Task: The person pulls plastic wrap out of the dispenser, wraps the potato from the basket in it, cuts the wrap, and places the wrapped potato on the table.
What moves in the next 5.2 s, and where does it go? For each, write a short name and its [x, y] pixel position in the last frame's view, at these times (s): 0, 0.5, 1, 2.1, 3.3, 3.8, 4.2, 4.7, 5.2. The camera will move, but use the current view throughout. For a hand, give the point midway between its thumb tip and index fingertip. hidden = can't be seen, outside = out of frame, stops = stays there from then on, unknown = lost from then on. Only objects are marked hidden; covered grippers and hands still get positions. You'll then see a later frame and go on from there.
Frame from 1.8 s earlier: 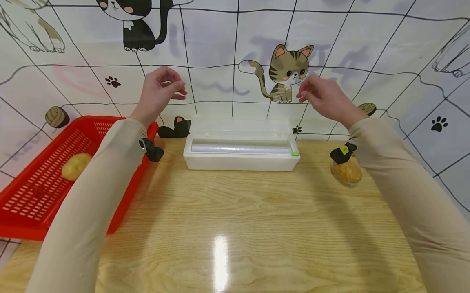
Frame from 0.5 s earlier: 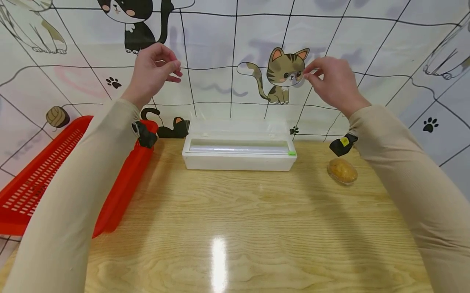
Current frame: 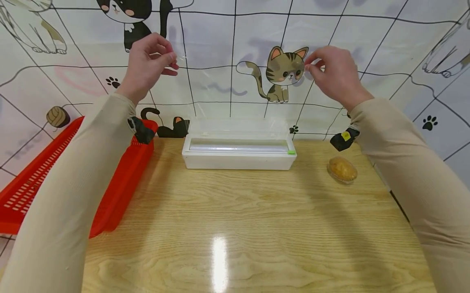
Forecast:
clear plastic wrap sheet: [239, 102] [240, 103] [240, 110] [238, 183] [234, 197] stops
left hand: [178, 51] [175, 54] [172, 64] [172, 205] [183, 234] [180, 235] [174, 210] [156, 171] [134, 153]
right hand: [311, 64] [312, 67] [319, 84] [308, 216] [286, 240] [286, 239] [285, 231] stops

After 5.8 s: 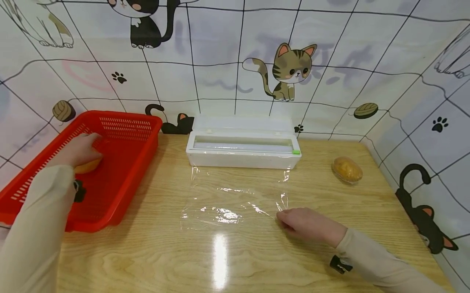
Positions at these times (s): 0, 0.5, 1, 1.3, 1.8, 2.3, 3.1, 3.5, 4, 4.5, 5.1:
clear plastic wrap sheet: [236, 194] [236, 194] [237, 194] [236, 194] [237, 194] [238, 194] [240, 193] [249, 190] [256, 187] stops
yellow potato: [87, 163] [89, 160] [91, 156] [94, 144] [118, 123] [162, 123] [221, 170] [235, 188] [245, 195] stops
left hand: [105, 148] [104, 152] [104, 152] [105, 142] [128, 121] [171, 124] [227, 170] [240, 189] [250, 196] stops

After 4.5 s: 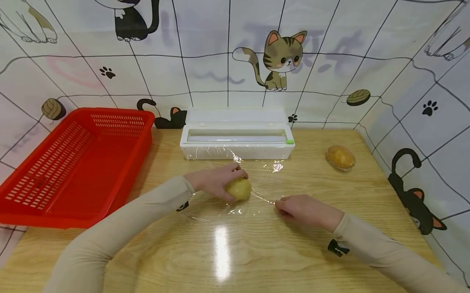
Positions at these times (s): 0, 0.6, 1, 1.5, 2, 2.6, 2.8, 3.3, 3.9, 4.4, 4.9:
clear plastic wrap sheet: [251, 181] [252, 181] [250, 180] [250, 180] [239, 178] [235, 175] stops
yellow potato: [238, 189] [238, 189] [236, 187] [236, 186] [230, 181] stops
left hand: [245, 190] [245, 189] [243, 186] [243, 184] [227, 191] [206, 208] [200, 205] [191, 203] [187, 191] [190, 181] [192, 178]
right hand: [286, 215] [287, 215] [286, 215] [285, 215] [288, 206] [288, 193] [290, 191] [290, 187] [286, 175] stops

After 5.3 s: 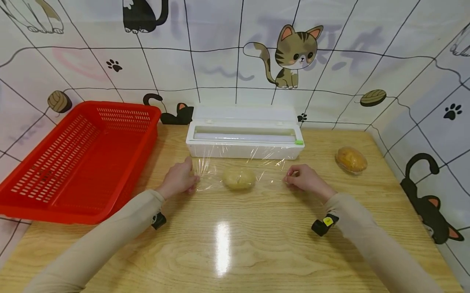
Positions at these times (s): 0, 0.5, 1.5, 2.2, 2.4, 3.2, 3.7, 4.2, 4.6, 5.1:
yellow potato: [239, 179] [239, 179] [239, 179] [237, 184] [239, 185] [241, 184] [239, 182] [238, 176] [240, 173] [240, 169]
left hand: [199, 176] [194, 179] [192, 172] [216, 181] [218, 181] [233, 188] [234, 183] [234, 177] [236, 174] [237, 169]

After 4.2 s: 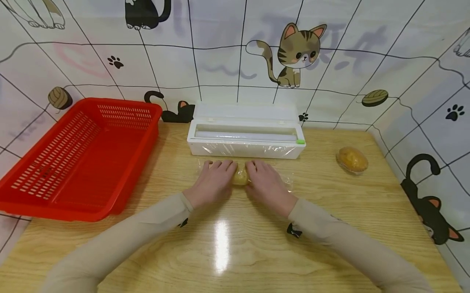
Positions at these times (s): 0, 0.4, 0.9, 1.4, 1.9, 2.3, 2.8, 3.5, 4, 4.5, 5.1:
clear plastic wrap sheet: [242, 168] [245, 167] [244, 164] [245, 160] [247, 158] [246, 158] [249, 160] [241, 156] stops
yellow potato: [240, 175] [242, 172] [242, 168] [243, 163] [246, 160] stops
left hand: [235, 176] [238, 172] [238, 167] [237, 161] [237, 160] [236, 159] [236, 161] [249, 158] [256, 156] [299, 141] [307, 138]
right hand: [250, 177] [250, 174] [252, 168] [254, 163] [254, 162] [254, 164] [276, 161] [302, 144] stops

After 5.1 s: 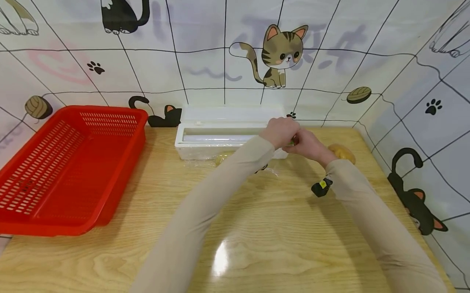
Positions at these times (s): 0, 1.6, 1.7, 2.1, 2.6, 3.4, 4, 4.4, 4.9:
clear plastic wrap sheet: [220, 160] [220, 160] [220, 160] [220, 160] [220, 160] [234, 163] [231, 163] stops
yellow potato: [222, 160] [222, 160] [222, 160] [222, 160] [222, 160] [231, 163] stops
green slide cutter: [292, 142] hidden [182, 139] stops
left hand: [294, 138] [191, 140] [182, 139] [185, 138] [229, 152] [236, 153] [236, 154] [236, 154] [234, 157]
right hand: [287, 144] [287, 145] [287, 145] [288, 147] [287, 146] [260, 143] [258, 145] [257, 146] [258, 151]

